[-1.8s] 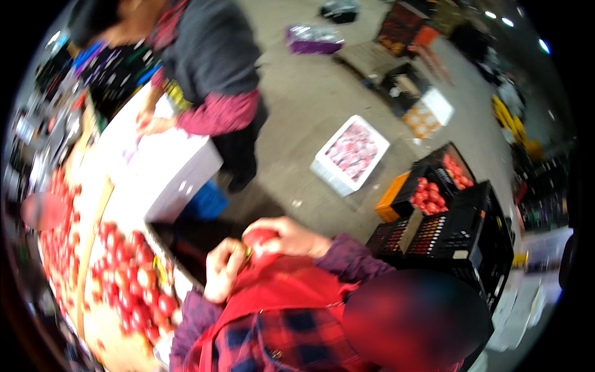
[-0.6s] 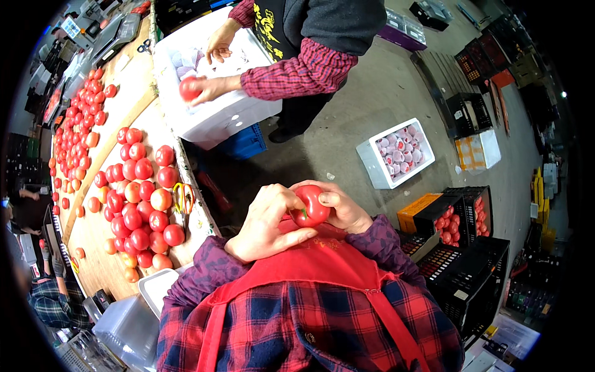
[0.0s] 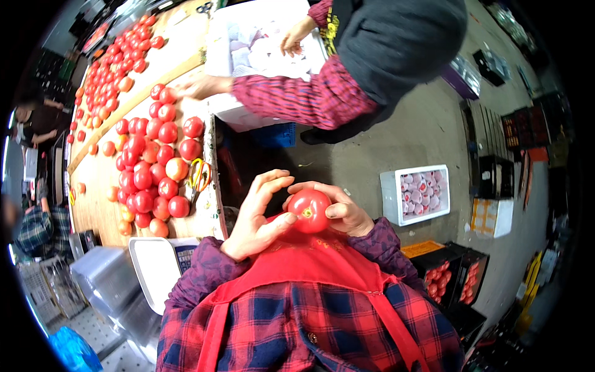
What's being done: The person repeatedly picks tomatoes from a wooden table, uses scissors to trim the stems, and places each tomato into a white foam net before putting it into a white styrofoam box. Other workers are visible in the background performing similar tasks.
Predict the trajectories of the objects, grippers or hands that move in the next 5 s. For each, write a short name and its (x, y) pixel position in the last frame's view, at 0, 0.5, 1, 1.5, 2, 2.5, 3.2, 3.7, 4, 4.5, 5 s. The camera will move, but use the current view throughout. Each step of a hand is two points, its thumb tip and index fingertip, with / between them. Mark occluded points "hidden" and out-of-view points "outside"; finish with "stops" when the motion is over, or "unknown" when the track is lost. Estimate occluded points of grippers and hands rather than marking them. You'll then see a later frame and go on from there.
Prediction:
red tomato: (310, 210) (259, 202) (195, 235) (180, 230) (177, 222) (183, 221) (192, 222) (201, 222) (211, 236) (199, 239) (201, 238)
yellow and orange handled scissors: (197, 181) (197, 181) (201, 185) (228, 170) (213, 204) (218, 202) (230, 205) (237, 211) (248, 167) (231, 218) (234, 220)
left hand: (297, 221)/(290, 181) (246, 204)/(251, 189) (181, 238)/(198, 217) (168, 231)/(174, 214) (191, 224)/(168, 210) (201, 225)/(174, 209) (210, 222)/(181, 210) (217, 224)/(189, 214) (223, 239)/(205, 227) (214, 246)/(190, 227) (220, 243)/(189, 227)
right hand: (328, 211)/(293, 192) (260, 186)/(251, 173) (207, 186)/(207, 183) (231, 179)/(226, 169) (229, 214)/(209, 196) (234, 211)/(218, 195) (240, 208)/(232, 199) (243, 217)/(239, 211) (238, 170)/(235, 159) (244, 223)/(233, 212) (249, 226)/(235, 213)

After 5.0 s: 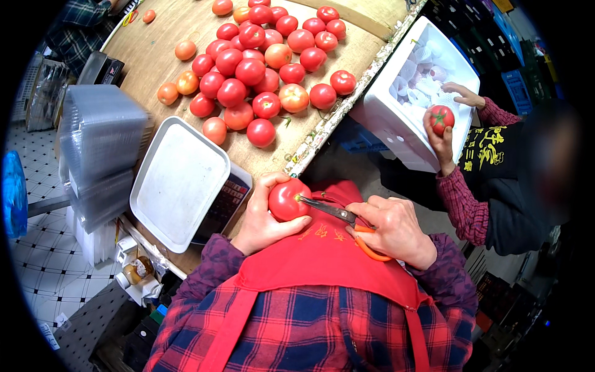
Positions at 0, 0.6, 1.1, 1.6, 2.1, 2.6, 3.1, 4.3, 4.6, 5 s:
red tomato: (290, 200) (287, 199) (281, 193) (275, 189) (254, 170) (258, 118) (288, 46) (285, 28) stops
yellow and orange handled scissors: (353, 219) (364, 215) (367, 205) (360, 196) (311, 163) (294, 145) stops
left hand: (307, 220)/(286, 178) (306, 217)/(282, 179) (279, 200)/(275, 170) (264, 183)/(271, 164) (239, 159)/(262, 150) (247, 117)/(249, 105) (283, 59)/(281, 36) (308, 54)/(305, 37) (330, 70)/(331, 55) (356, 68)/(358, 54)
right hand: (354, 231)/(353, 211) (362, 223)/(360, 208) (361, 212)/(362, 198) (353, 204)/(354, 190) (321, 166)/(311, 160) (346, 109)/(340, 104) (385, 133)/(386, 133) (370, 124)/(372, 118) (364, 122)/(369, 120) (422, 79)/(408, 85)

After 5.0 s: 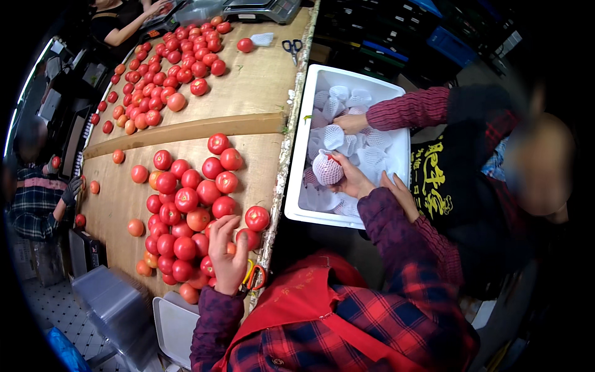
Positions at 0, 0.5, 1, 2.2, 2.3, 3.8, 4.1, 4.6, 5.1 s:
red tomato: (328, 168) (319, 228) (359, 273) hidden hidden (426, 331) (436, 329) (401, 320) (338, 317)
white foam net sleeve: (326, 169) (320, 225) (376, 269) hidden hidden (411, 348) (425, 350) (394, 341) (347, 338)
left hand: (244, 234)/(239, 220) (317, 234)/(320, 222) (364, 280)/(365, 258) (434, 322)/(434, 317) (433, 323)/(433, 317) (428, 335)/(423, 337) (423, 342)/(420, 336) (395, 324)/(398, 319) (327, 322)/(323, 321)
right hand: (334, 153)/(323, 166) (319, 221)/(317, 214) (382, 268)/(371, 270) (427, 323)/(422, 321) (427, 323)/(422, 321) (428, 333)/(427, 323) (446, 328)/(438, 319) (409, 315)/(400, 304) (338, 321)/(339, 299)

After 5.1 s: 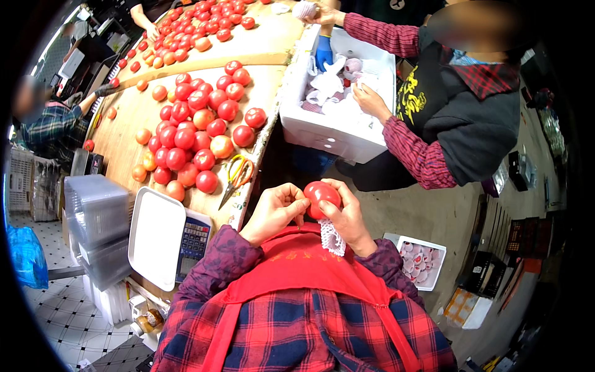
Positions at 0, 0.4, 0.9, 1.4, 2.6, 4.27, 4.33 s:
yellow and orange handled scissors: (235, 179) (235, 179) (235, 179) (235, 179) (237, 162) (228, 183) (228, 183)
red tomato: (322, 200) (288, 182) (248, 170) (238, 165) (188, 209) (200, 210) (200, 210)
white foam net sleeve: (332, 236) (300, 221) (273, 200) (278, 188) hidden hidden hidden
left hand: (308, 200)/(304, 202) (274, 200)/(266, 190) (236, 185)/(235, 194) (248, 174)/(225, 148) (204, 211)/(180, 198) (217, 214)/(190, 192) (217, 215)/(191, 192)
right hand: (320, 202)/(323, 183) (298, 178)/(287, 169) (250, 170)/(254, 157) (254, 163)/(241, 171) (248, 177)/(239, 161) (243, 184)/(240, 174) (243, 184)/(242, 175)

